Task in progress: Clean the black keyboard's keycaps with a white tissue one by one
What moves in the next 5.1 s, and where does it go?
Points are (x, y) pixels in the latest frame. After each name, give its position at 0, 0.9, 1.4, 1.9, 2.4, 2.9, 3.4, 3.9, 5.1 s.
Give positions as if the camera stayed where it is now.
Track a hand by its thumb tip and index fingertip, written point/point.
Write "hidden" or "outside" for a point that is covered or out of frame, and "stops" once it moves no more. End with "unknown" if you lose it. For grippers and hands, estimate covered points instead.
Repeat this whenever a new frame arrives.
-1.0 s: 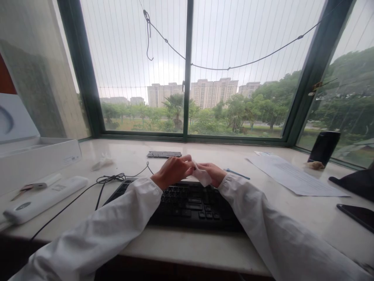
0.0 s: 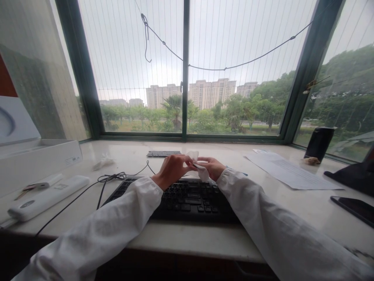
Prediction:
white tissue: (200, 168) (200, 166) (205, 160) (201, 168) (197, 169) stops
black keycap: (192, 162) (193, 163) (193, 161) (190, 161) (189, 161) (191, 161) (181, 176) hidden hidden
left hand: (197, 169)/(193, 165) (198, 170)/(196, 164) (196, 166)/(194, 162) (193, 167)/(190, 161) (194, 168)/(190, 163) (193, 166)/(193, 162) (181, 180)/(184, 177) (174, 203)/(176, 197) (175, 203)/(172, 192)
right hand: (192, 164)/(193, 161) (193, 162)/(195, 158) (206, 154)/(207, 151) (196, 160)/(195, 158) (191, 165)/(190, 166) (191, 164)/(191, 165) (192, 169)/(191, 169) (190, 173)/(189, 171) (179, 194)/(183, 191)

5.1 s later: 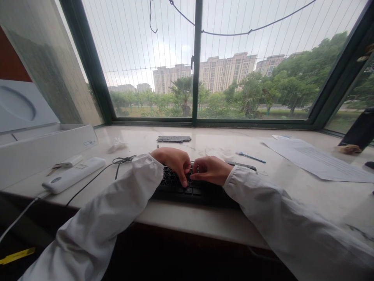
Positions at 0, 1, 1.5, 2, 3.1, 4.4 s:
left hand: (186, 187)/(183, 176) (185, 187)/(183, 178) (185, 189)/(185, 178) (188, 182)/(180, 169) (187, 183)/(182, 169) (167, 146)/(162, 144)
right hand: (191, 178)/(194, 176) (189, 183)/(191, 178) (190, 186)/(195, 177) (193, 177)/(203, 168) (193, 182)/(205, 171) (199, 166)/(212, 162)

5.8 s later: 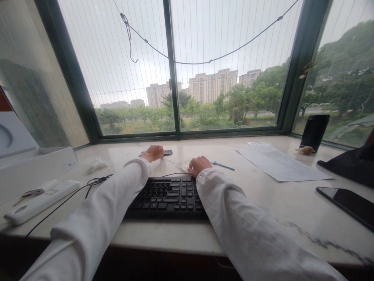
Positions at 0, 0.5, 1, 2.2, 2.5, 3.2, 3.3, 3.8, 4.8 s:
white tissue: (185, 166) (184, 167) (184, 167) (176, 172) (176, 172) (176, 173) (176, 172) (179, 172) (180, 163)
left hand: (163, 156)/(162, 155) (164, 155)/(162, 155) (165, 153)/(164, 155) (174, 164)/(175, 161) (174, 164)/(176, 161) (177, 168)/(177, 160) (177, 168)/(177, 161) (177, 167)/(178, 161) (174, 164)/(174, 159)
right hand: (188, 170)/(191, 170) (187, 171)/(190, 171) (188, 173)/(189, 171) (174, 166)/(174, 159) (173, 162)/(173, 159) (173, 163)/(175, 157) (172, 164)/(175, 158) (177, 163)/(177, 156) (174, 159)/(180, 155)

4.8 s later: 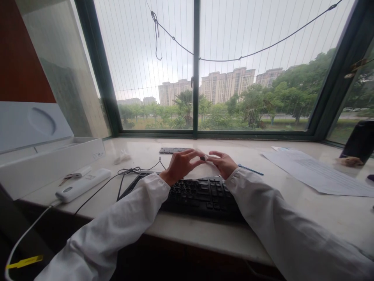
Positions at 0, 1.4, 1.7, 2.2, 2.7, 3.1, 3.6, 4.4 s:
black keycap: (203, 158) (187, 178) (183, 189) (180, 194) hidden hidden hidden hidden
left hand: (205, 162)/(205, 157) (187, 180)/(189, 177) (179, 191)/(186, 189) (177, 194)/(182, 193) (179, 195)/(181, 192) (180, 198)/(181, 192) (180, 198)/(181, 192) (180, 197)/(182, 183)
right hand: (203, 157)/(208, 154) (198, 167)/(199, 170) (198, 170)/(198, 172) (198, 171)/(197, 173) (197, 171)/(197, 173) (197, 172)/(197, 173) stops

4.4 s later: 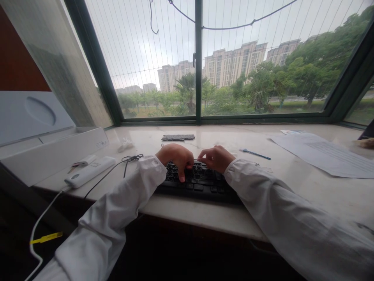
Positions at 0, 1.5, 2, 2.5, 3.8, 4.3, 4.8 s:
left hand: (182, 182)/(184, 169) (182, 181)/(182, 166) (182, 183)/(181, 167) (181, 183)/(182, 170) (196, 180)/(187, 167) (182, 182)/(178, 168) (193, 179)/(184, 166)

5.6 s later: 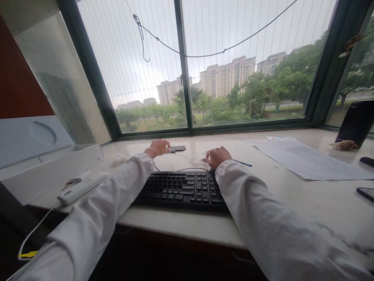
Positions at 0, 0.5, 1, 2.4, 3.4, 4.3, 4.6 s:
white tissue: (200, 162) (199, 162) (197, 161) (191, 158) (190, 164) (187, 165) (186, 167)
left hand: (171, 152)/(169, 149) (174, 151)/(173, 152) (175, 150)/(174, 151) (186, 155)/(186, 157) (188, 157)/(186, 154) (189, 158)/(187, 148) (188, 157)/(186, 148)
right hand: (203, 159)/(207, 160) (202, 164)/(206, 164) (202, 164)/(204, 164) (184, 153)/(187, 151) (187, 153)/(191, 150) (184, 153)/(184, 156) (185, 154)/(185, 154)

